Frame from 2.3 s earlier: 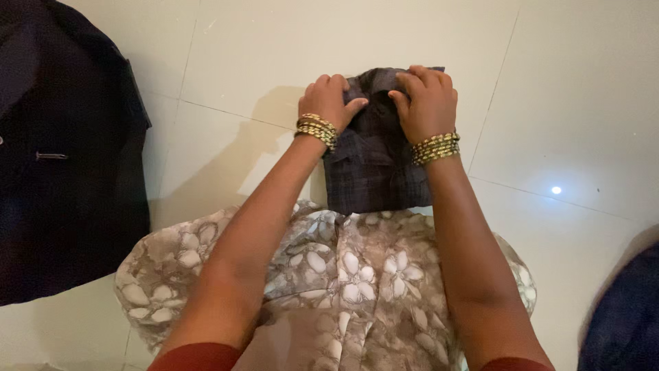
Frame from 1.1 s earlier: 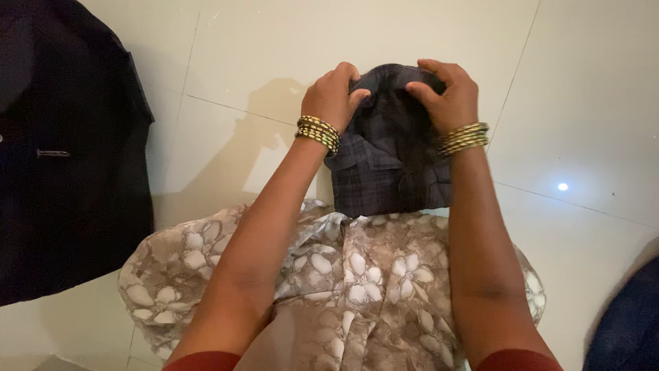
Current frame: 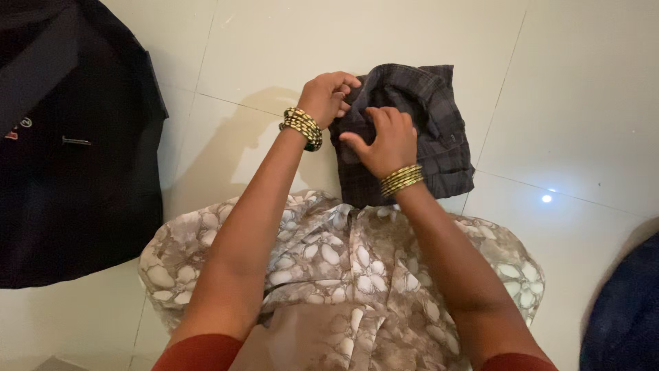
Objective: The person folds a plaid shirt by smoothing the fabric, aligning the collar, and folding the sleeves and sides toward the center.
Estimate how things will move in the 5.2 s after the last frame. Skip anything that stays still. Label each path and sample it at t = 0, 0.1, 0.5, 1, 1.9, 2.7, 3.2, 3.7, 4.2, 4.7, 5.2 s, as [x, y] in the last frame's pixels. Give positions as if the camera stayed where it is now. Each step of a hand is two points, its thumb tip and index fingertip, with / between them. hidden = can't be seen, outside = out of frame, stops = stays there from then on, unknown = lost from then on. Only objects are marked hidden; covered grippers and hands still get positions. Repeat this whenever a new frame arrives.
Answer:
dark plaid shirt: [403, 136] [400, 136] [393, 138] [389, 137] [385, 130] [398, 129] [399, 124] [400, 125] [399, 123] [396, 119] [398, 116]
left hand: [340, 92]/[355, 85] [341, 97]/[362, 88] [352, 109]/[368, 107] [347, 110]/[367, 105] [376, 100]/[360, 90] [312, 57]/[307, 57] [346, 66]/[347, 75] [372, 86]/[343, 56] [447, 62]/[446, 43] [436, 76]/[426, 47] [446, 42]/[436, 27]
right hand: [346, 136]/[364, 117] [349, 142]/[371, 117] [386, 127]/[382, 114] [452, 100]/[458, 89] [436, 118]/[427, 100] [372, 129]/[378, 108] [361, 136]/[375, 105] [366, 132]/[376, 100] [459, 117]/[463, 106] [453, 122]/[467, 116] [452, 132]/[466, 129]

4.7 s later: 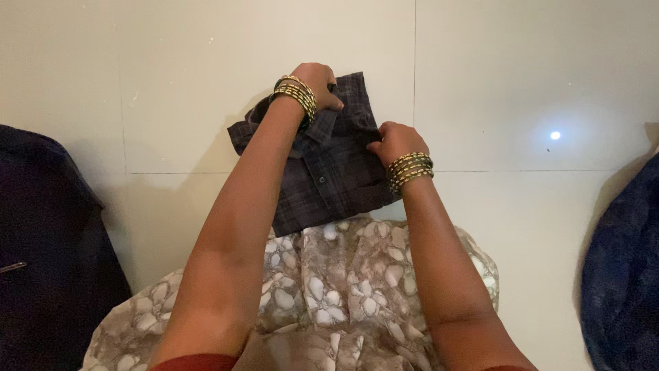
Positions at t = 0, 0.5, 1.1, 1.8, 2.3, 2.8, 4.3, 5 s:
dark plaid shirt: [317, 155] [320, 150] [304, 174] [287, 187] [284, 185] stops
left hand: [342, 107]/[327, 82] [340, 77]/[327, 65] [305, 204]/[305, 191] [328, 242]/[325, 206] [331, 253]/[333, 215] [331, 250]/[335, 216] stops
right hand: [369, 146]/[381, 136] [376, 152]/[389, 146] [342, 187]/[363, 166] [361, 157]/[356, 154] [334, 142]/[344, 137] [346, 144]/[346, 141] [345, 127]/[343, 128] [338, 131]/[340, 125]

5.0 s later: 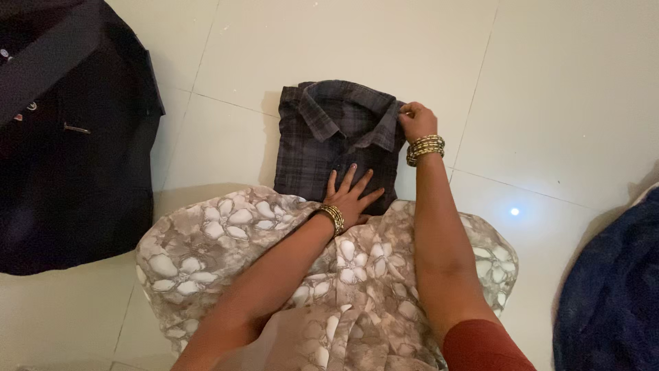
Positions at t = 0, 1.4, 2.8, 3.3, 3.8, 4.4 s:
left hand: [371, 221]/[383, 191] [361, 190]/[360, 169] [360, 188]/[367, 177] [360, 187]/[367, 176] [362, 177]/[362, 162] [342, 189]/[327, 151]
right hand: [399, 115]/[402, 110] [394, 109]/[402, 101] [373, 86]/[369, 75] [360, 79]/[359, 77] [320, 120]/[312, 111] [337, 122]/[329, 104]

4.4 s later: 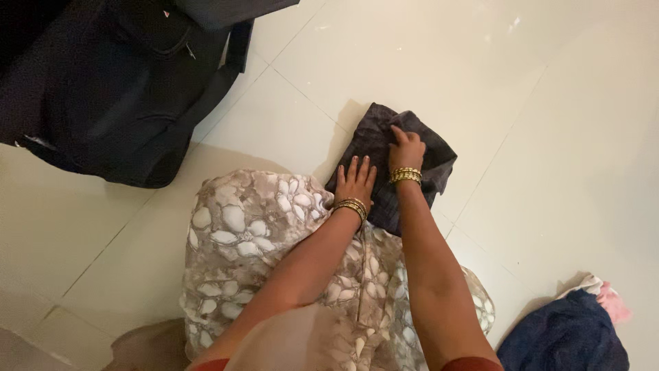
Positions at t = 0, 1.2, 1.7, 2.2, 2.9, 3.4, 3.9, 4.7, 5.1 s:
dark plaid shirt: [391, 168] [403, 167] [406, 167] [396, 164] [396, 165] [396, 161] [395, 158] [403, 159] [401, 162]
left hand: [371, 202]/[374, 166] [413, 135]/[418, 131] [418, 141]/[414, 136] [425, 138]/[421, 136] [409, 171]/[406, 171] [404, 172]/[401, 173] [401, 170]/[402, 168] [400, 180]/[408, 164] [395, 184]/[404, 163]
right hand: [392, 146]/[394, 129] [442, 165]/[462, 169] [453, 163]/[452, 154] [426, 161]/[436, 145] [427, 130]/[438, 130] [452, 123]/[452, 124] [425, 123]/[428, 119] [427, 109]/[428, 112] [407, 175]/[418, 164]

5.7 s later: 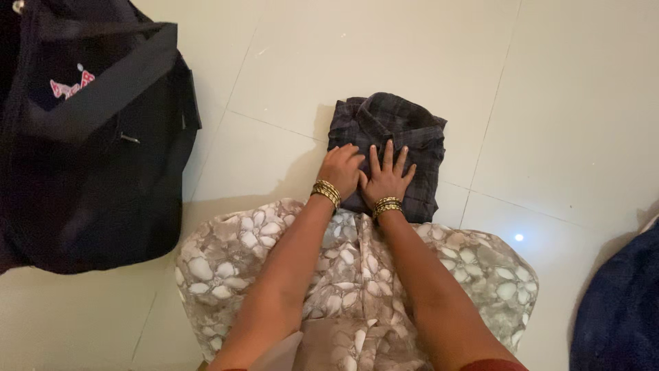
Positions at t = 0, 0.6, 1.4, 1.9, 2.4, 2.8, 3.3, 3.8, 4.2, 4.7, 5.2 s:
left hand: [357, 168]/[359, 156] [357, 149]/[357, 125] [354, 168]/[355, 135] [361, 158]/[359, 129] [360, 131]/[355, 99] [357, 118]/[347, 86] [355, 176]/[346, 145] [362, 203]/[365, 172] [371, 215]/[374, 183] [367, 216]/[371, 184] [374, 205]/[373, 185]
right hand: [361, 172]/[373, 146] [358, 172]/[374, 146] [357, 171]/[373, 146] [357, 170]/[372, 144] [358, 172]/[375, 146] [358, 171]/[375, 146] [361, 169]/[373, 143] [376, 168]/[379, 148] [409, 212]/[406, 191] [372, 194]/[381, 170] [388, 179]/[402, 158]

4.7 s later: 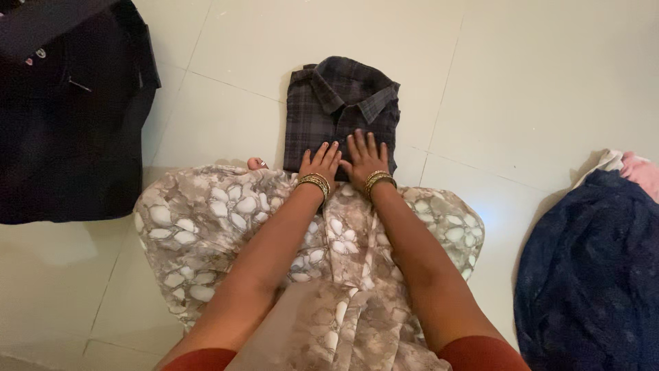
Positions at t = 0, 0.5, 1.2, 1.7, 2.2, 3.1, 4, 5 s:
left hand: [335, 181]/[339, 150] [342, 171]/[341, 152] [345, 179]/[344, 157] [341, 174]/[341, 161] [330, 117]/[332, 114] [340, 98]/[336, 95] [351, 145]/[348, 118] [352, 148]/[350, 119]
right hand: [340, 160]/[348, 136] [355, 145]/[369, 124] [377, 132]/[386, 113] [399, 115]/[399, 111] [383, 109]/[385, 94] [368, 114]/[364, 98] [409, 103]/[407, 97] [399, 91]/[397, 83]

